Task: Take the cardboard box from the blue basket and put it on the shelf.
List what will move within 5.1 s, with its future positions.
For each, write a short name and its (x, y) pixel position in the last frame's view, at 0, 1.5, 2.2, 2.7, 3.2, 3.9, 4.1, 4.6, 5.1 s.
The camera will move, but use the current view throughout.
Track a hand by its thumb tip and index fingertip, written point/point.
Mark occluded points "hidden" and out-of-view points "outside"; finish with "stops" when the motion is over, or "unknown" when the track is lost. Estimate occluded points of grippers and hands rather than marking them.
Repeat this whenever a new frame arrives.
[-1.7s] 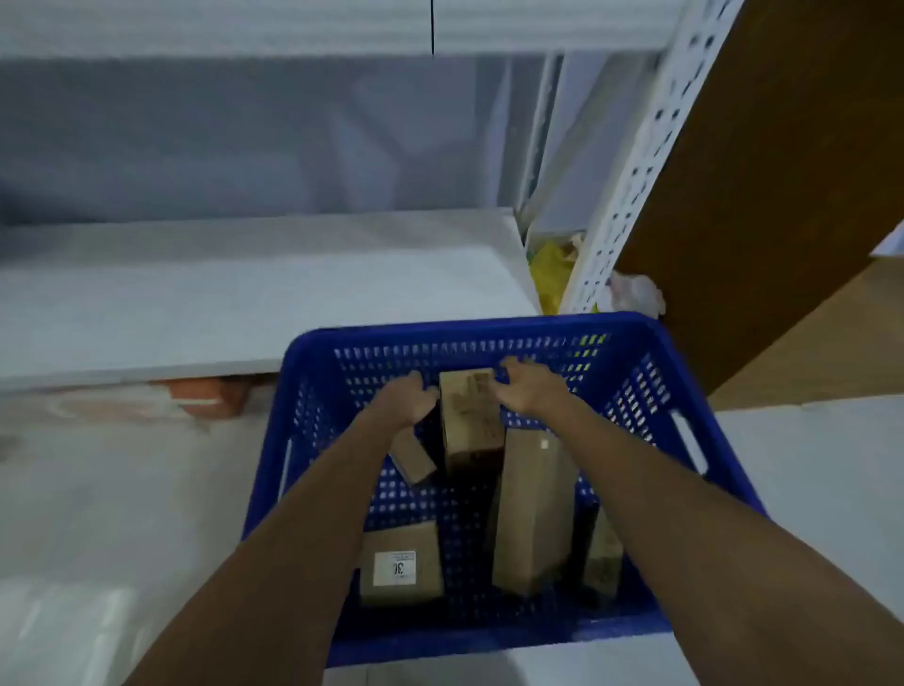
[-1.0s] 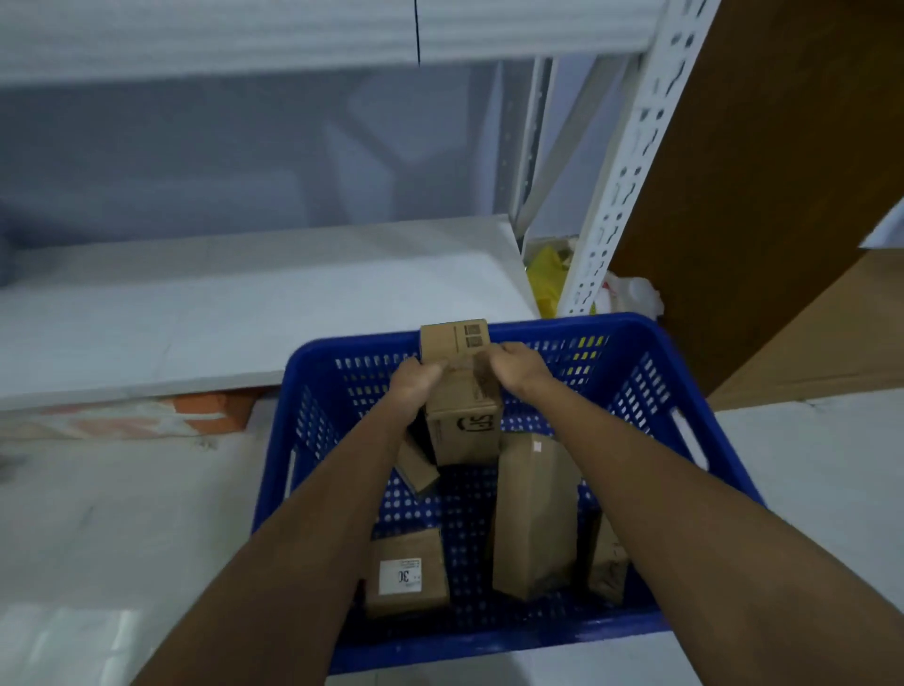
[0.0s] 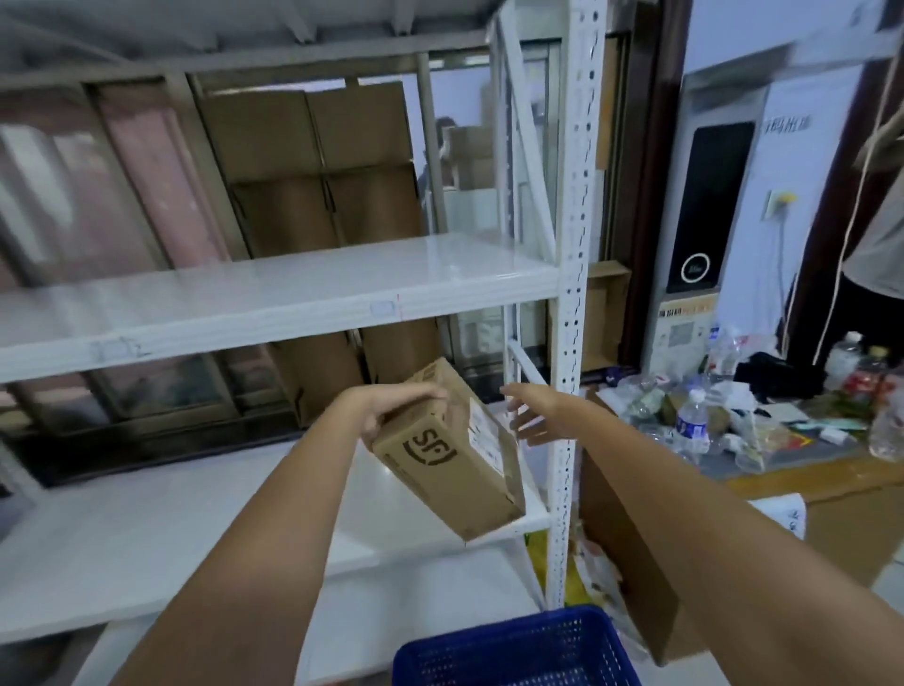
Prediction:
SF cardboard box marked 3-4-3014: (452, 451) (442, 233) (477, 223) (473, 216) (459, 236) (462, 208) (477, 197) (387, 214) (353, 248)
left hand: (453, 402)/(436, 424) (315, 154)/(340, 234) (423, 292)/(370, 175) (405, 196)/(428, 242) (376, 204)/(468, 233) (376, 220)/(447, 226) (339, 215)/(371, 243) (316, 200)/(347, 226) (299, 231)/(327, 257)
right hand: (502, 387)/(507, 415) (524, 187)/(497, 234) (558, 186)/(507, 248) (534, 155)/(522, 184) (355, 161)/(370, 118) (514, 187)/(505, 233) (523, 166)/(518, 219) (430, 179)/(427, 210) (402, 212)/(405, 241)

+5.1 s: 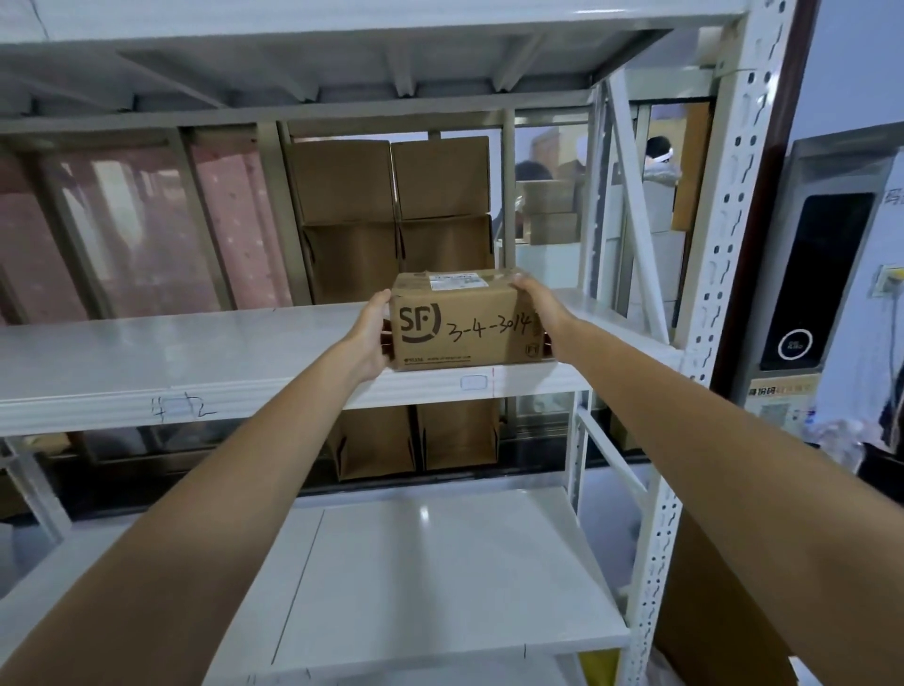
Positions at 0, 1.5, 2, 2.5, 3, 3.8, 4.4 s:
flat cardboard box marked 1-3-1002: hidden outside outside outside outside (787, 520) outside
left hand: (391, 291)/(417, 320) outside outside outside outside (614, 414)/(617, 446) (760, 422)/(719, 341)
right hand: (511, 277)/(507, 308) outside outside outside outside (763, 427)/(768, 460) (749, 335)/(713, 418)

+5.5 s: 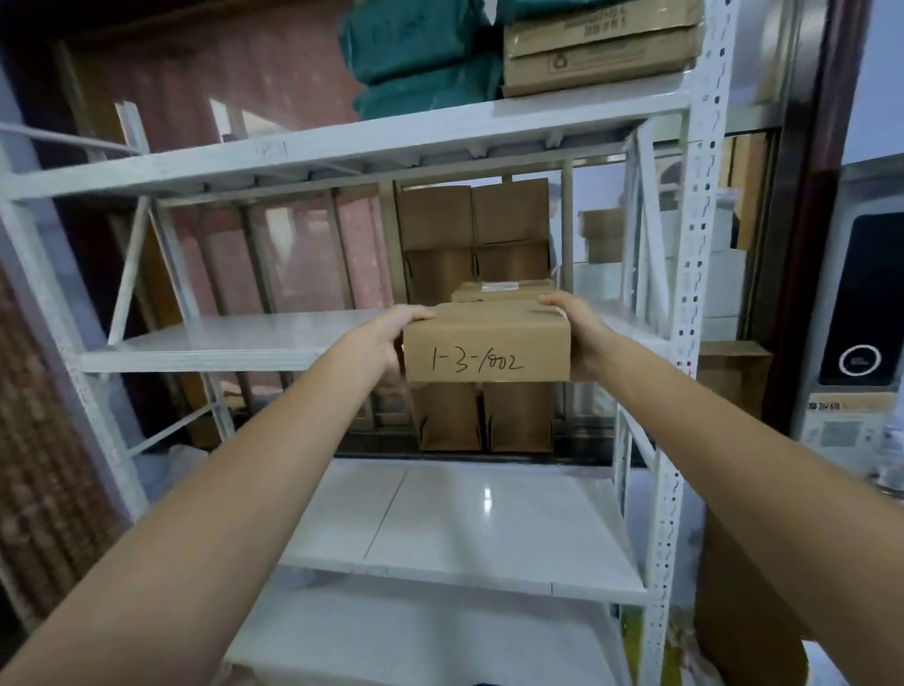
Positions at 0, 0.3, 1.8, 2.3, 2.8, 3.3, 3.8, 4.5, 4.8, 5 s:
flat cardboard box marked 1-3-1002: (487, 342) (274, 361) (60, 157) (88, 138) (103, 143) (115, 140) (122, 144) (122, 144) hidden hidden
left hand: (448, 319)/(435, 337) (229, 335)/(238, 350) (10, 129)/(39, 144) (58, 135)/(85, 143) (64, 147)/(100, 147) (85, 144)/(103, 146) (73, 185)/(68, 181) (232, 343)/(248, 333) (305, 427)/(322, 416) (374, 471)/(387, 458)
right hand: (530, 299)/(526, 323) (340, 324)/(343, 336) (40, 116)/(78, 132) (78, 135)/(132, 130) (102, 148)/(136, 139) (100, 147)/(142, 146) (130, 173)/(152, 158) (249, 361)/(286, 342) (318, 445)/(366, 420) (387, 489)/(434, 466)

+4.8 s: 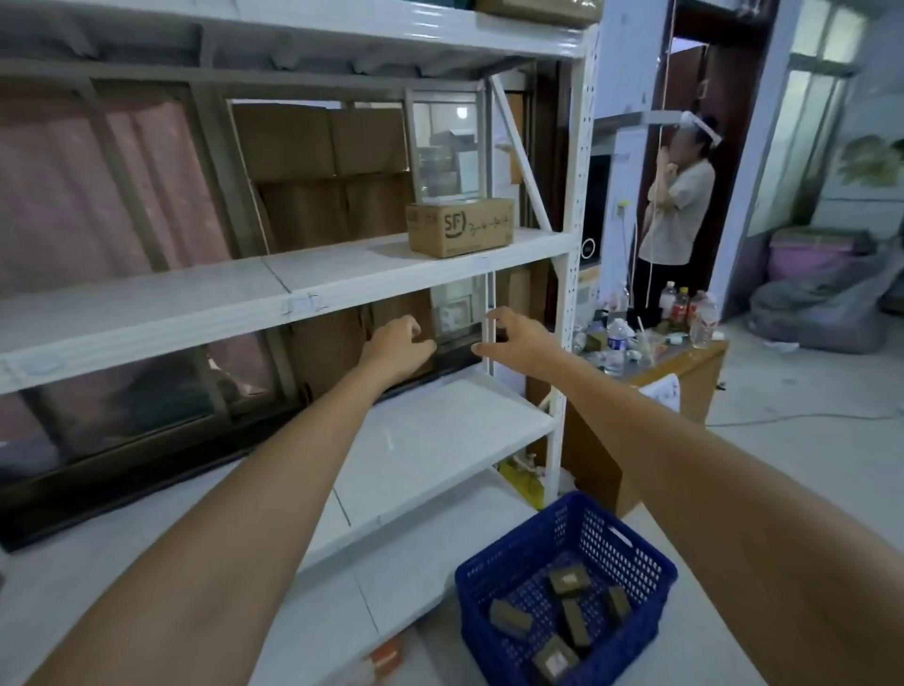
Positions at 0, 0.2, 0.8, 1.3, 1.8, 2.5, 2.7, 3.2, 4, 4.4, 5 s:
cardboard box with yellow stickers: (555, 659) (555, 659) (555, 659) (555, 659) (555, 659) (555, 659) (556, 659) (561, 587) (626, 315) (639, 258) (636, 253)
left hand: (434, 342)/(420, 334) (508, 357)/(495, 350) (572, 362)/(561, 359) (564, 394)/(552, 390) (541, 513)/(530, 515) (529, 641)/(519, 674) (540, 650)/(536, 669) (545, 589)/(534, 599) (572, 298)/(557, 332) (583, 246)/(586, 274) (622, 242)/(586, 263)
right hand: (472, 346)/(488, 315) (538, 359)/(549, 333) (585, 380)/(584, 364) (588, 395)/(581, 384) (572, 501)/(562, 489) (532, 633)/(540, 636) (536, 637)/(538, 640) (544, 575)/(544, 576) (597, 304)/(594, 318) (614, 239)/(601, 273) (600, 230)/(592, 271)

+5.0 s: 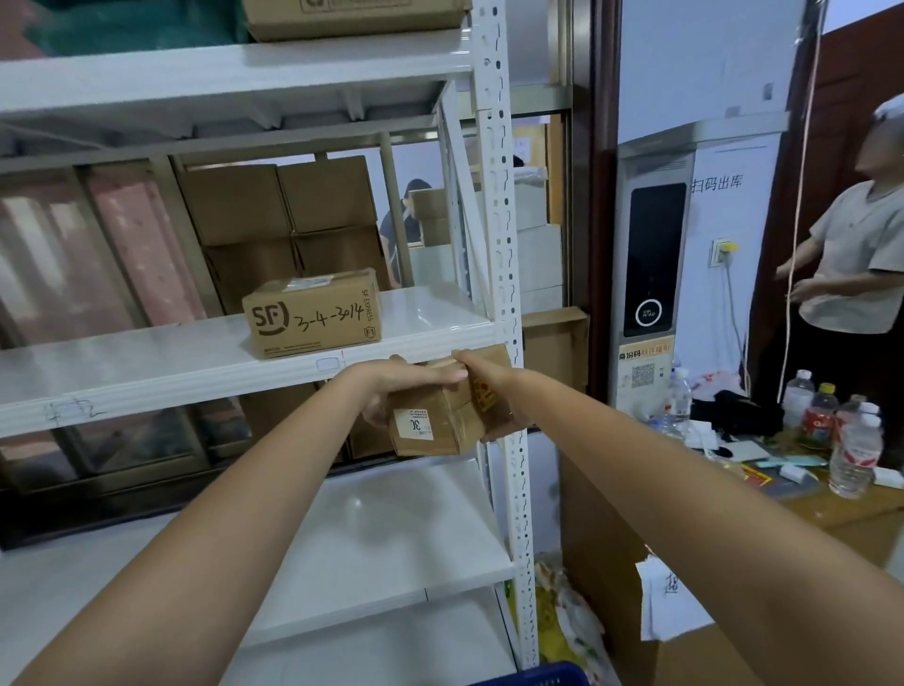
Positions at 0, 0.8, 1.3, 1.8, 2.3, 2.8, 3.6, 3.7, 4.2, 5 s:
cardboard box with yellow stickers: (452, 406) (411, 411) (433, 420) (364, 414) (106, 395) outside (75, 348) (79, 352) (102, 351) (97, 347)
left hand: (469, 372)/(437, 391) (377, 351)/(383, 389) (391, 375)/(403, 407) (294, 351)/(329, 398) (2, 397)/(70, 419) outside outside/(23, 337) outside/(24, 339) outside/(30, 347) (127, 457)/(132, 466)
right hand: (445, 345)/(467, 399) (469, 353)/(468, 390) (447, 363)/(464, 397) (427, 363)/(394, 422) (196, 389)/(122, 431) outside (35, 334)/(86, 330) (37, 339)/(86, 335) (53, 352)/(118, 340) (214, 471)/(254, 447)

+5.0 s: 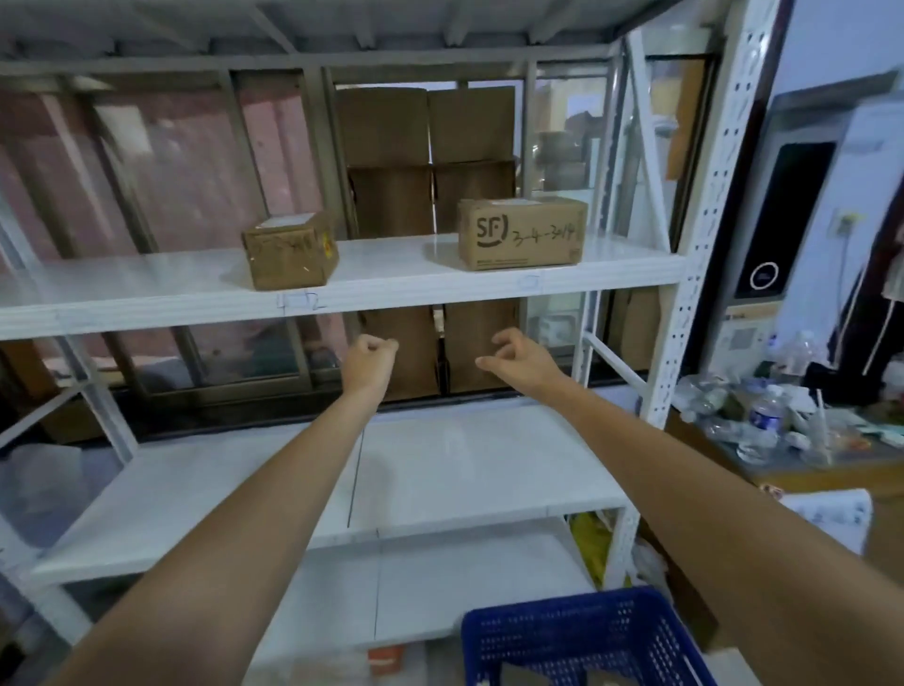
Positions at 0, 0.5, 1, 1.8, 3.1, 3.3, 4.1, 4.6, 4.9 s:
small cardboard box marked 4-3-3007: hidden outside outside outside (619, 641) (621, 593) (618, 364) (417, 446) (360, 469)
left hand: (394, 339)/(392, 349) (595, 440)/(580, 435) (627, 498)/(621, 500) outside (629, 624)/(633, 642) (628, 576)/(629, 588) (573, 361)/(566, 361) (365, 443)/(366, 437) (317, 470)/(315, 464)
right hand: (476, 358)/(493, 345) (646, 463)/(654, 447) (678, 522)/(682, 512) outside/(673, 668) (623, 657)/(622, 617) (632, 611)/(619, 570) (630, 344)/(619, 351) (446, 424)/(458, 426) (389, 456)/(408, 452)

